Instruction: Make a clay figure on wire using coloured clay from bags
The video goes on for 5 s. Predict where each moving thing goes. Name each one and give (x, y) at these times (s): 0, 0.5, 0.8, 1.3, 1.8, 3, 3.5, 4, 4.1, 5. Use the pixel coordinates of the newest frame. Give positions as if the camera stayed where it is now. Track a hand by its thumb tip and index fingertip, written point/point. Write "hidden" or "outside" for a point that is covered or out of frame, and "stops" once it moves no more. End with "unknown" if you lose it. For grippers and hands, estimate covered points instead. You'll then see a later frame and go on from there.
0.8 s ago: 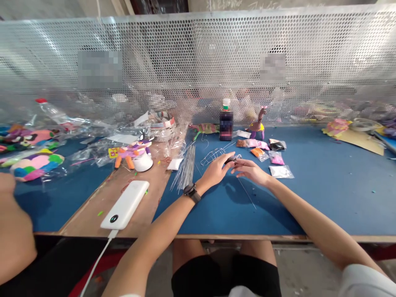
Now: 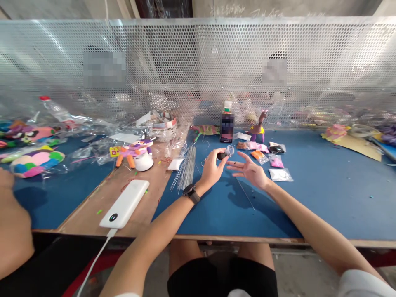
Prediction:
dark clay lump: (221, 156) hidden hidden hidden (224, 167) hidden (225, 169) (225, 171) (226, 171) (221, 161)
small clear plastic bag: (230, 151) (240, 156) (243, 157) (241, 158) (240, 159) (238, 160) (234, 161) (233, 160) (234, 160) (233, 170)
left hand: (228, 158)/(227, 152) (237, 170)/(244, 159) (238, 168)/(244, 159) (256, 200)/(260, 202) (219, 151)/(228, 164) (223, 153)/(219, 168) (236, 159)/(234, 167) (234, 162)/(233, 167) (234, 163)/(234, 168) (232, 163)/(222, 155)
right hand: (244, 170)/(236, 153) (250, 162)/(242, 155) (244, 152)/(244, 156) (242, 154)/(243, 159) (241, 156)/(242, 161) (240, 158)/(239, 164) (236, 163)/(240, 155) (239, 159)/(238, 157) (239, 159)/(237, 158) (237, 165)/(237, 168)

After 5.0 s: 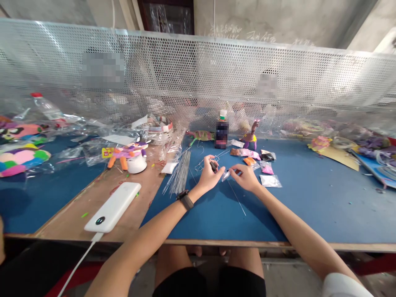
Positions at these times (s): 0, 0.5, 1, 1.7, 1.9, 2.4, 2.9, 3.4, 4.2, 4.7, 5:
dark clay lump: (214, 166) (222, 172) (218, 170) (218, 172) (218, 172) (216, 170) (218, 171) (217, 170) (223, 175) stops
small clear plastic bag: (226, 175) (230, 181) (227, 176) (226, 177) (226, 176) (221, 170) (223, 172) (229, 169) stops
left hand: (225, 168)/(215, 160) (229, 175)/(228, 170) (225, 170)/(226, 172) (223, 170)/(226, 172) (222, 171)/(226, 171) (218, 171)/(222, 167) (222, 171)/(225, 171) (224, 168)/(221, 175) (228, 173)/(232, 168) (229, 173)/(231, 179) (230, 174)/(231, 180)

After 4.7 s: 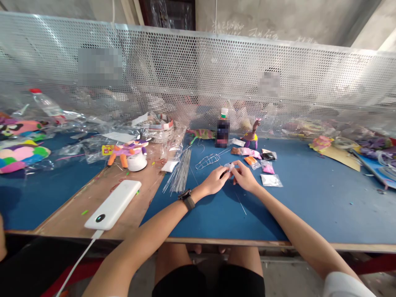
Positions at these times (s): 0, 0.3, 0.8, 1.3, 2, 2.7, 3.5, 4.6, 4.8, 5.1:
dark clay lump: (223, 174) (223, 175) hidden hidden (216, 168) (219, 172) (217, 169) hidden hidden hidden
small clear plastic bag: (230, 167) (230, 167) (229, 166) (234, 163) (231, 170) (231, 174) (225, 173) (224, 177) (224, 180) (227, 183)
left hand: (230, 172)/(232, 178) (230, 173)/(232, 179) (230, 175)/(234, 176) (226, 174)/(231, 178) (227, 165)/(227, 166) (229, 168)/(223, 175) (223, 167)/(225, 168) (224, 168)/(226, 171) (224, 169)/(226, 172) (228, 171)/(227, 177)
right hand: (230, 169)/(231, 169) (230, 169)/(230, 169) (228, 169)/(226, 167) (233, 165)/(234, 165) (240, 159)/(230, 168) (230, 169)/(225, 166) (229, 169)/(226, 169) (229, 167)/(228, 170) (226, 172)/(227, 173) (226, 179)/(229, 177)

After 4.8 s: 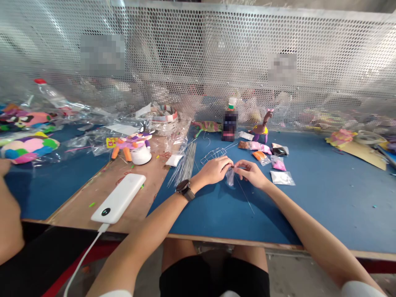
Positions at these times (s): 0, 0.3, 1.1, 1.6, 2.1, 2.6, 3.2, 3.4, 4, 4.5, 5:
small clear plastic bag: (230, 177) (234, 180) (229, 171) (233, 168) (237, 170) (238, 167) (237, 165) (237, 162) (234, 163) (232, 168) (236, 171)
left hand: (231, 165)/(233, 168) (235, 168)/(234, 174) (223, 170)/(228, 156) (226, 178)/(235, 161) (232, 168)/(233, 175) (224, 198)/(229, 187) (236, 165)/(232, 167) (237, 164)/(233, 169) (234, 162)/(234, 159) (234, 162)/(236, 158) (234, 162)/(233, 162)
right hand: (233, 169)/(234, 169) (233, 175)/(236, 174) (234, 165)/(231, 167) (231, 171)/(231, 175) (238, 163)/(239, 165) (242, 161)/(240, 163) (240, 158)/(237, 160) (242, 159)/(237, 158) (241, 162)/(239, 160) (239, 165)/(236, 165) (240, 163)/(237, 168)

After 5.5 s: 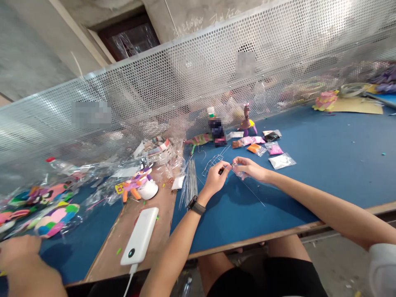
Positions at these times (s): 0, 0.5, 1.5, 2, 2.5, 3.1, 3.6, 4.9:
small clear plastic bag: (239, 172) (233, 168) (232, 164) (232, 167) (233, 168) (230, 171) (231, 167) (234, 168)
left hand: (231, 165)/(231, 170) (230, 165)/(229, 164) (228, 165)/(230, 167) (228, 167)/(230, 166) (228, 167)/(231, 165) (225, 163)/(226, 169) (222, 160)/(223, 164) (221, 170)/(226, 162)

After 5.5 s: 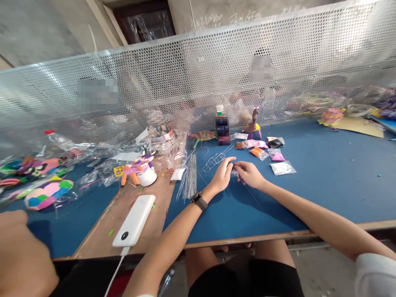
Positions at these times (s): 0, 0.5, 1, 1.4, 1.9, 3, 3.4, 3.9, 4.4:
dark clay lump: (231, 164) (227, 165) (223, 166) (225, 170) (225, 171) (225, 169) (226, 171) (226, 172) (227, 175)
small clear plastic bag: (235, 170) (235, 169) (235, 172) (233, 170) (231, 172) (233, 172) (233, 175) (233, 176) (233, 179)
left hand: (232, 163)/(236, 161) (216, 153)/(224, 160) (233, 162)/(233, 164) (230, 160)/(230, 166) (232, 161)/(232, 164) (235, 166)/(232, 173) (234, 167)/(230, 176) (235, 170)/(229, 178) (234, 172)/(228, 180)

